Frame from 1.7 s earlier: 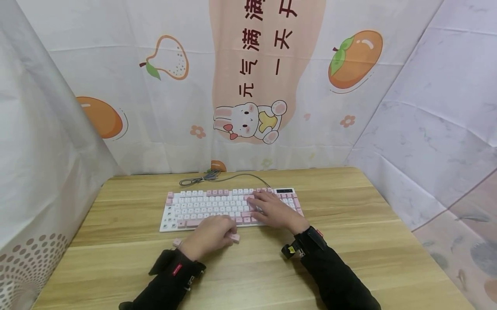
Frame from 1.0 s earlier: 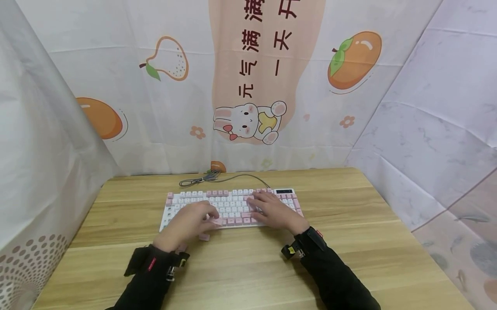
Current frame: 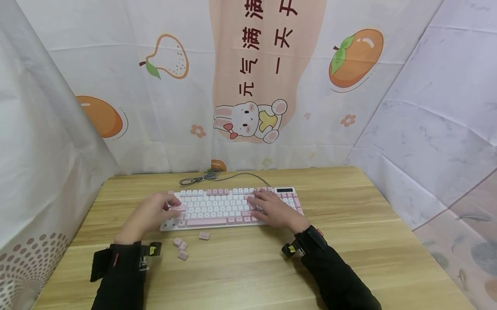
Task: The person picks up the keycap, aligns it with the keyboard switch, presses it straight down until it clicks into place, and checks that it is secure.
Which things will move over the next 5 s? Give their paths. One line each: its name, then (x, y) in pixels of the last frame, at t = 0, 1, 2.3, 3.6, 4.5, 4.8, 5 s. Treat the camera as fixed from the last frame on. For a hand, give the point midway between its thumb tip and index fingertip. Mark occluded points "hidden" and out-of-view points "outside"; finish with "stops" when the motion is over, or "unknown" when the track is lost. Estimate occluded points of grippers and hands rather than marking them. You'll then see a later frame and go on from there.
long pink keycap: (179, 208) (169, 216) (170, 219) stops
left hand: (183, 212) (173, 220) stops

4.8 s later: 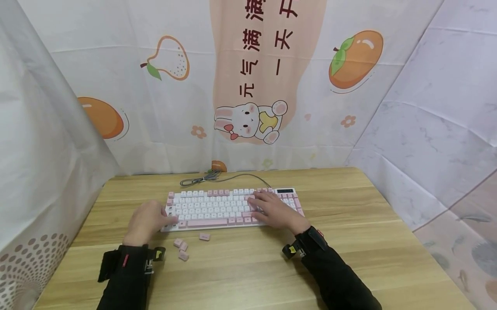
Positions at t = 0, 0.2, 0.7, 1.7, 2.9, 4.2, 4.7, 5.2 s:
medium-wide pink keycap: (205, 237) (205, 237) (205, 237) (207, 237) (209, 240) (211, 237) (211, 235) (202, 226)
left hand: (173, 224) (174, 222) (187, 215) (213, 237) (212, 244) (214, 240) (214, 239) (206, 230)

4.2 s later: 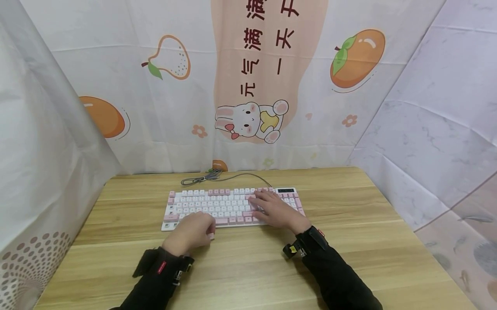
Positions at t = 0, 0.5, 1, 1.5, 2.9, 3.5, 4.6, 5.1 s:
medium-wide pink keycap: (211, 236) (211, 234) (202, 225) (195, 216) (173, 210) stops
left hand: (215, 239) (215, 238) (206, 229) (203, 218) (180, 211) (176, 211) stops

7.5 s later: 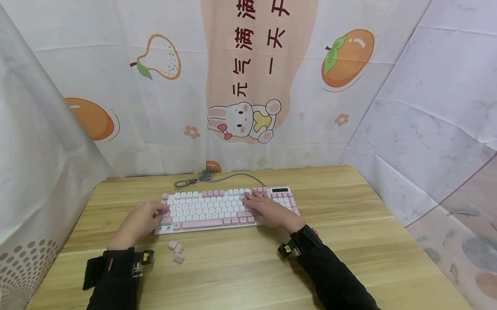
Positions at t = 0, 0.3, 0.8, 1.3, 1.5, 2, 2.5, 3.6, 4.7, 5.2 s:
left hand: (169, 216) (169, 214) (168, 217) (166, 222) (166, 223) (166, 224) (167, 222) (166, 223) (168, 221) (184, 237)

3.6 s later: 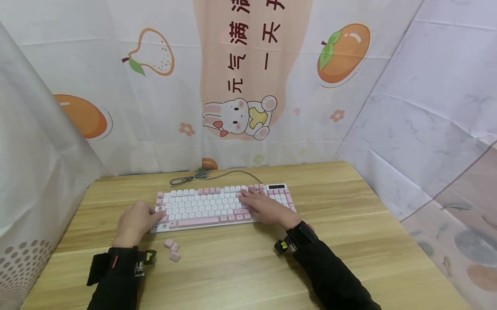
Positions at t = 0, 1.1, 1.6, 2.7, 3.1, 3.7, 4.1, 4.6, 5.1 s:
short rectangular pink keycap: (175, 257) (175, 257) (175, 257) (176, 255) (176, 253) (178, 249) (177, 248) (177, 247) (180, 229)
left hand: (162, 221) (164, 220) (181, 236) (182, 258) (183, 256) (183, 253) (183, 252) (182, 251) (186, 234)

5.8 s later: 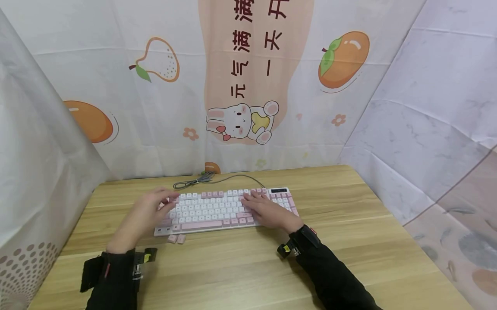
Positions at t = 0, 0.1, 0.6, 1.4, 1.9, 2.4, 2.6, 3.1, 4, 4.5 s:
short rectangular pink keycap: (172, 201) (171, 200) (164, 204) (163, 209) stops
left hand: (181, 203) (178, 201) (170, 204) (166, 210) (166, 211) (166, 211) (167, 210) (167, 211) (165, 211) (161, 210)

